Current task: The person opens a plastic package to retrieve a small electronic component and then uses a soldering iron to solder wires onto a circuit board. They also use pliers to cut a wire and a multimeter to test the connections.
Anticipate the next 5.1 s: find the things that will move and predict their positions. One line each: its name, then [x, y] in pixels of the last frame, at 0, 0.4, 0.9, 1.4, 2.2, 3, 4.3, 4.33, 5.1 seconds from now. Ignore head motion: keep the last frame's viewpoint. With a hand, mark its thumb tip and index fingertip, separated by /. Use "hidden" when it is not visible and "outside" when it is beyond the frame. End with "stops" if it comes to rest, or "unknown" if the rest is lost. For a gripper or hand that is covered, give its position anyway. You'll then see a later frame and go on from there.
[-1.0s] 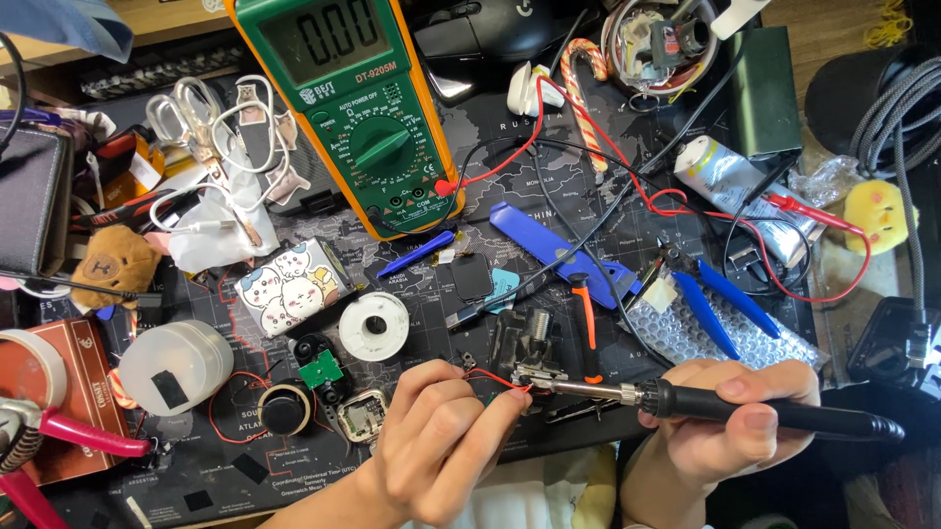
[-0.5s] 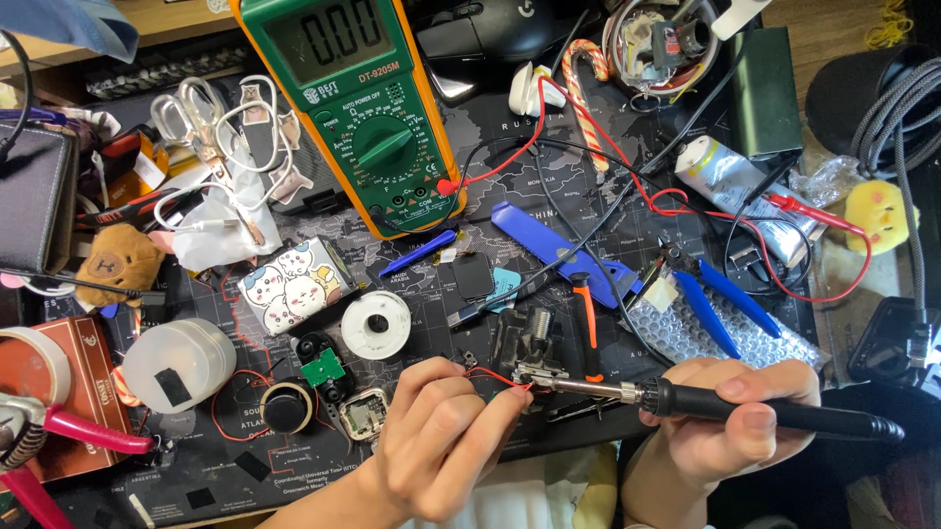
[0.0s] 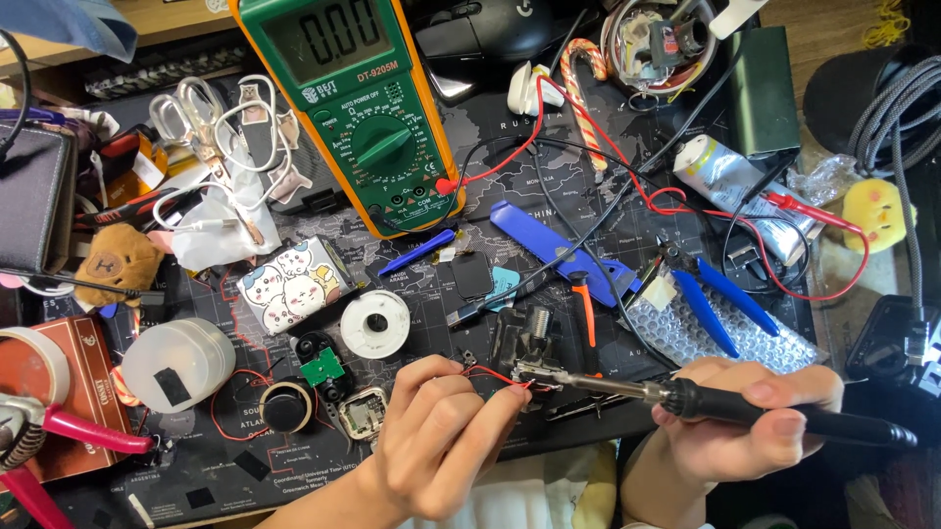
black-handled soldering iron: [728, 407] [734, 406] [733, 393] [736, 389] [734, 387] [737, 382] [745, 410] [744, 410] [739, 420]
short red wire: [493, 375] [493, 375] [518, 388] [510, 389] [501, 385] [501, 385] hidden hidden hidden
left hand: [512, 394]/[513, 387] [509, 398]/[512, 387] [499, 391]/[503, 374] [450, 409]/[490, 384] [453, 452]/[526, 420] [519, 457]/[549, 450] [553, 401]/[539, 393] stops
right hand: [795, 412]/[764, 387] [806, 417]/[771, 390] [796, 407]/[762, 382] [790, 402]/[756, 378] [781, 393]/[735, 370] [786, 391]/[741, 367] [808, 421]/[774, 395] [808, 422]/[774, 396] [796, 416]/[762, 399]

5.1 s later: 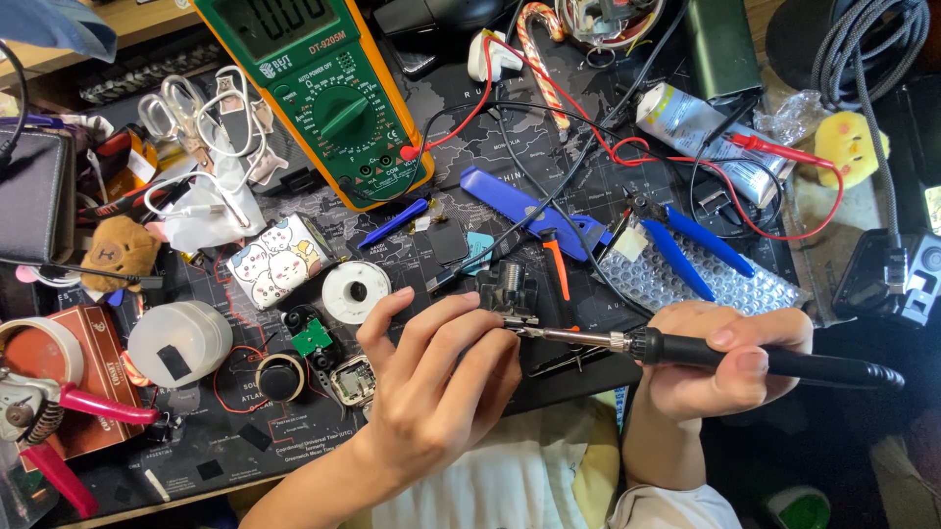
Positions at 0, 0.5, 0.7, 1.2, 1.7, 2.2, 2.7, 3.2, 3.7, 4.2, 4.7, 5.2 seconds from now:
black-handled soldering iron: [704, 354] [704, 354] [704, 354] [704, 352] [704, 352] [703, 351] [702, 351] [712, 351] [721, 349] [722, 345] [729, 337] [883, 405]
short green wire: hidden hidden hidden hidden hidden hidden hidden hidden [507, 317] [504, 316] [496, 339] [496, 339]
left hand: [517, 342]/[505, 341] [516, 342]/[503, 339] [517, 342]/[505, 339] [517, 337]/[505, 341] [516, 337]/[506, 343] [517, 336]/[507, 343] [519, 337]/[506, 343] [518, 335]/[505, 341] [519, 335]/[506, 341] [515, 342]/[505, 342] [419, 418]/[414, 408] [487, 381]/[475, 377]
right hand: [754, 342]/[727, 333] [752, 341]/[727, 335] [753, 343]/[727, 335] [755, 341]/[729, 336] [752, 339]/[724, 331] [750, 338]/[724, 333] [750, 338]/[723, 330] [761, 341]/[734, 326] [780, 345]/[753, 325] [782, 338]/[740, 323] [793, 348]/[756, 321] outside/[905, 389]

